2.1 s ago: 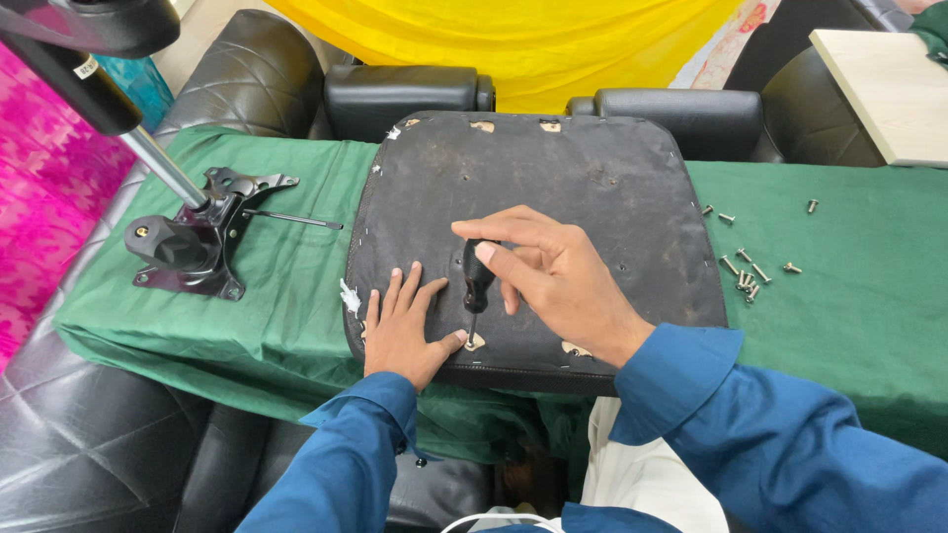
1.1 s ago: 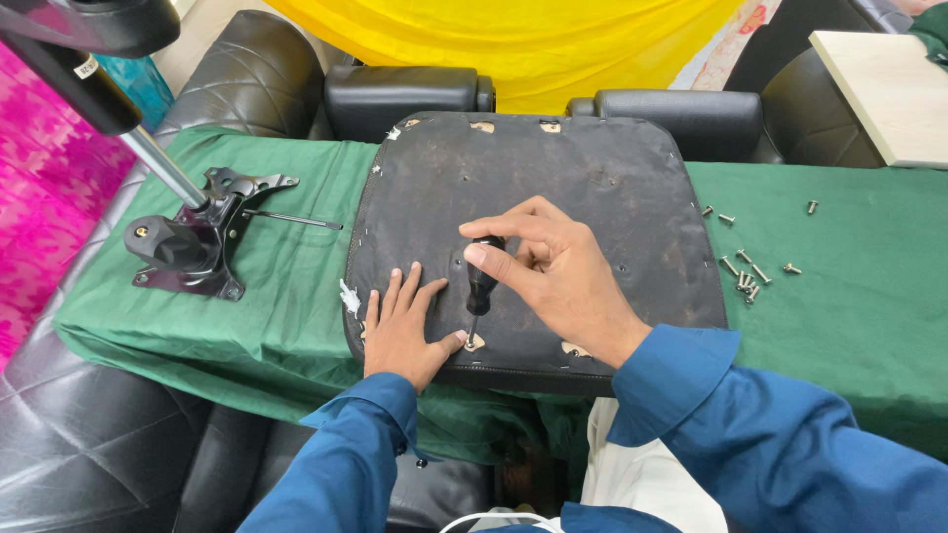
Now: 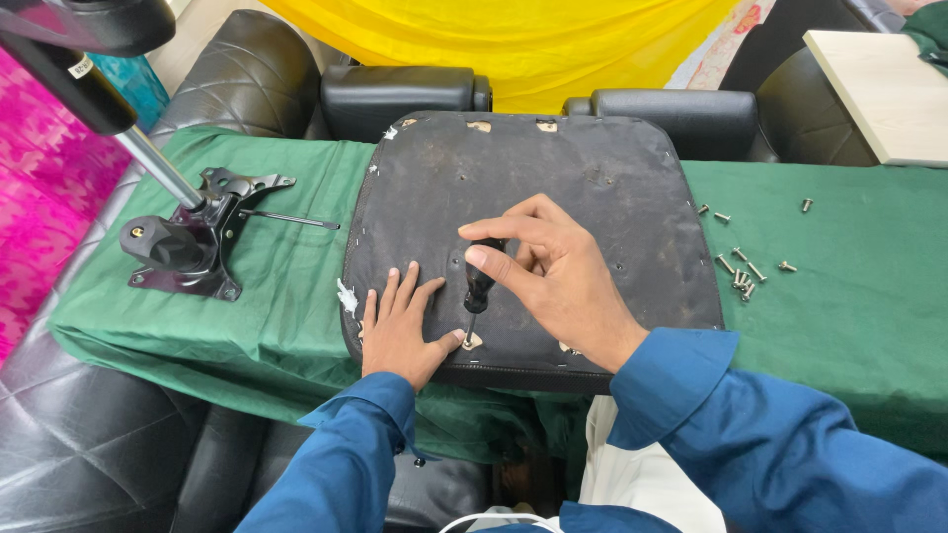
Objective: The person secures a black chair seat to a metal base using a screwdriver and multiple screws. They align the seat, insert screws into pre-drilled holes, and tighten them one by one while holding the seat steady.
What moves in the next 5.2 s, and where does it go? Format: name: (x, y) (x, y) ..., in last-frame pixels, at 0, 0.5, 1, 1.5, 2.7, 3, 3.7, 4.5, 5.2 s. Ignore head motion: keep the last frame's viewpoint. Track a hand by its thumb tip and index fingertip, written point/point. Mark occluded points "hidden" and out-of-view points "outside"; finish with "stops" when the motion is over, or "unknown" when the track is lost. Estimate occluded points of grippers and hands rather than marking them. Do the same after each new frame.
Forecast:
right hand: (478, 260)/(466, 235) (473, 266)/(470, 243) (487, 250)/(464, 228) (475, 257)/(472, 233) (463, 261)/(451, 247) (481, 254)/(461, 235) (473, 250)/(461, 234) (476, 255)/(455, 234) (469, 246)/(459, 225)

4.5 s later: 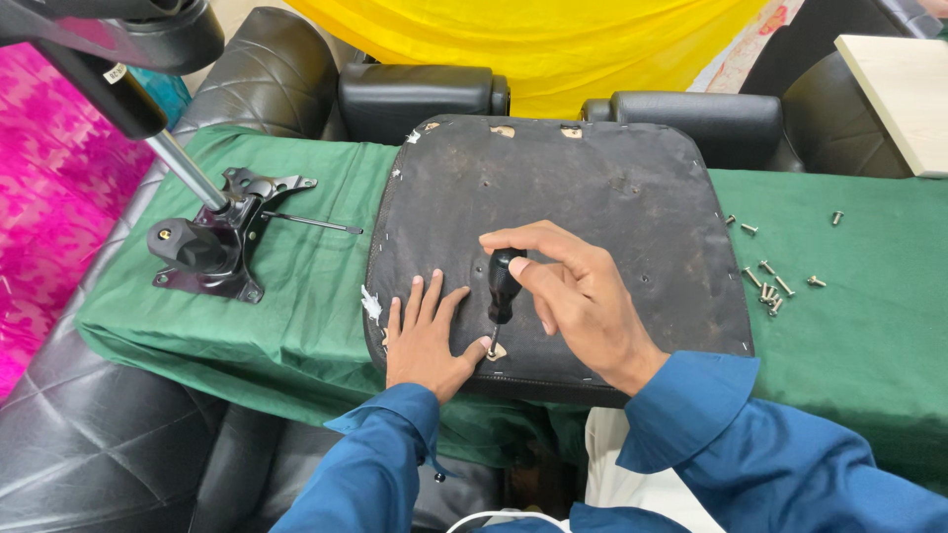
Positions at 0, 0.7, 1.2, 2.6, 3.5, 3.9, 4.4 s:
black-handled screwdriver: (501, 296) (506, 299) (504, 304) (514, 298) (512, 297) (522, 297) (514, 295)
right hand: (512, 272)/(490, 250) (505, 263)/(493, 240) (498, 272)/(491, 249) (523, 273)/(513, 249) (521, 274)/(512, 248) (529, 270)/(523, 247) (518, 263)/(517, 242)

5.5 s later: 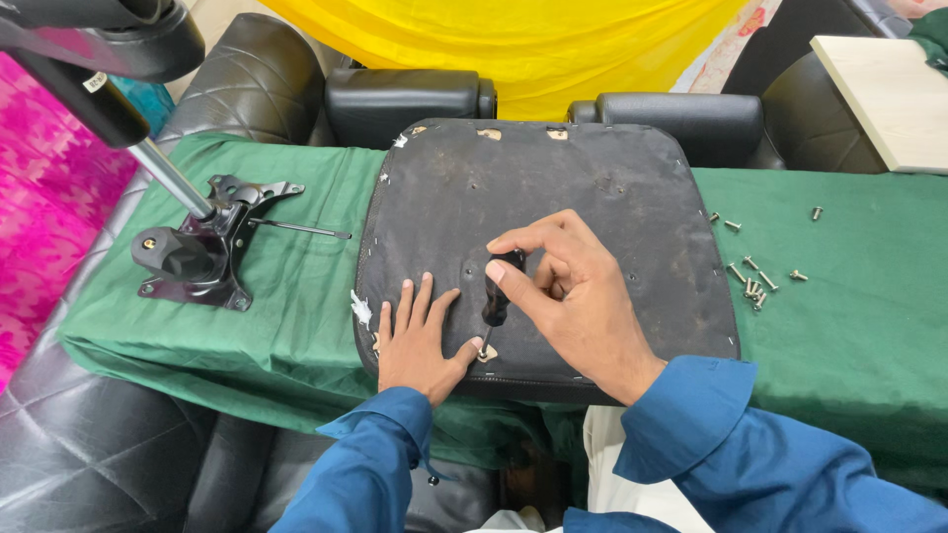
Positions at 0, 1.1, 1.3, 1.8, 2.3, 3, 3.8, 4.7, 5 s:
right hand: (497, 275)/(494, 253) (507, 266)/(496, 239) (505, 263)/(496, 238) (510, 260)/(505, 237) (500, 262)/(493, 243) (510, 254)/(500, 239) (506, 264)/(497, 237) (512, 251)/(510, 237) (507, 257)/(498, 239)

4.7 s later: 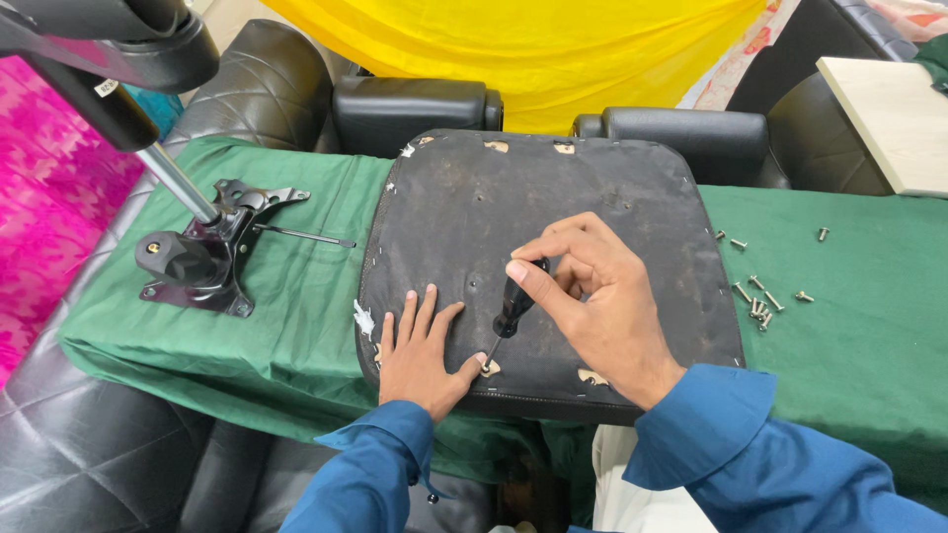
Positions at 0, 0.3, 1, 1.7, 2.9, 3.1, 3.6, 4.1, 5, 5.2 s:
left hand: (482, 360)/(457, 303) (482, 360)/(457, 304) (480, 362)/(457, 305) (482, 371)/(476, 327) (498, 380)/(488, 366) stops

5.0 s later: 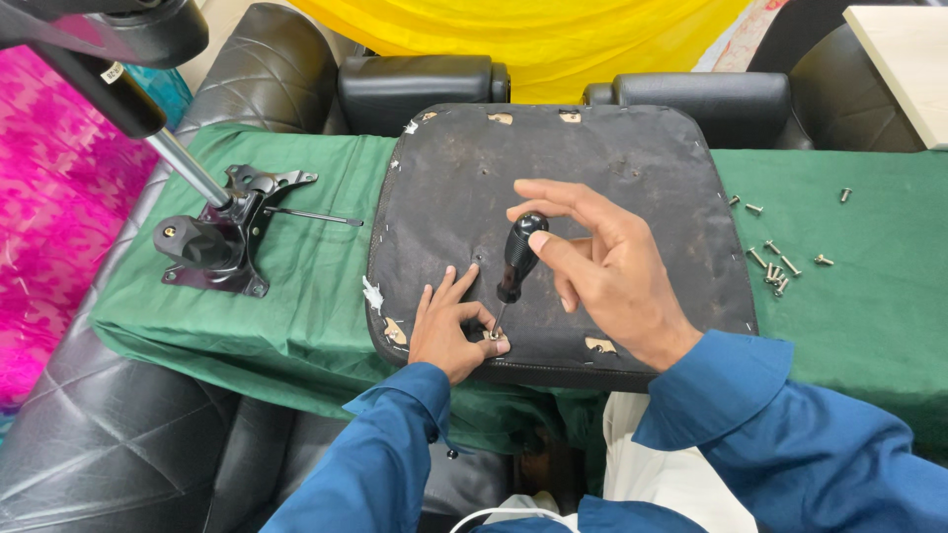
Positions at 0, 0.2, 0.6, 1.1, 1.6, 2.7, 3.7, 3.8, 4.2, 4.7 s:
right hand: (537, 248)/(520, 209) (523, 251)/(508, 224) (538, 250)/(520, 223) (524, 248)/(507, 226) (520, 247)/(510, 220) (521, 241)/(502, 214) (523, 246)/(502, 223) (508, 250)/(499, 219) stops

